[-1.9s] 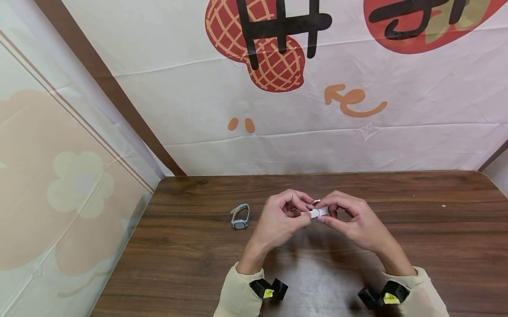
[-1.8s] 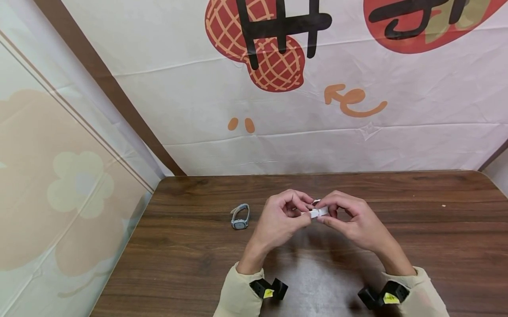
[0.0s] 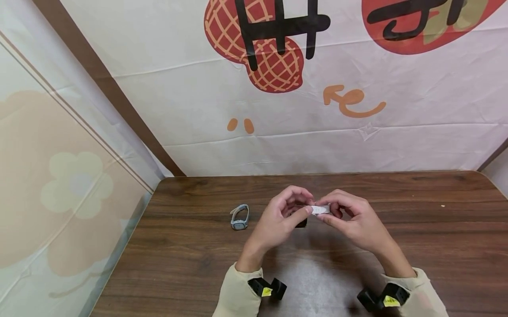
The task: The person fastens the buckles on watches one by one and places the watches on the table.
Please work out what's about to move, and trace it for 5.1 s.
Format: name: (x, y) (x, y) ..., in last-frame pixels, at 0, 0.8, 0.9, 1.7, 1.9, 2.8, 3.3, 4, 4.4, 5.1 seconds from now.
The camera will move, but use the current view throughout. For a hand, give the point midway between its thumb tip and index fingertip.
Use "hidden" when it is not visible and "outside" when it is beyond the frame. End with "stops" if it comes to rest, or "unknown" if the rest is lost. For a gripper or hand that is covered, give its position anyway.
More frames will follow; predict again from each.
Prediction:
right hand: (307, 213) (304, 213) (304, 214) (305, 213) (304, 213) (310, 202) (309, 201) (311, 201) (314, 204) (317, 203)

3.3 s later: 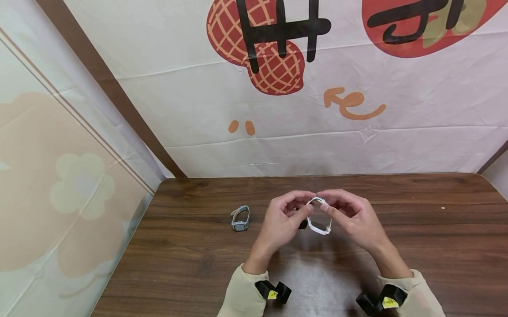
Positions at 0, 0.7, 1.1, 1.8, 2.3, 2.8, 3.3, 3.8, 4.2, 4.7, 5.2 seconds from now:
white watch: (319, 216) (319, 213) (319, 213) (321, 213) (329, 211) (337, 210) (344, 213) (348, 217) stops
left hand: (304, 203) (303, 201) (303, 202) (303, 203) (309, 201) (318, 200) (325, 202) (330, 207) stops
right hand: (310, 202) (312, 202) (315, 205) (317, 204) (325, 203) (333, 203) (339, 206) (344, 209) stops

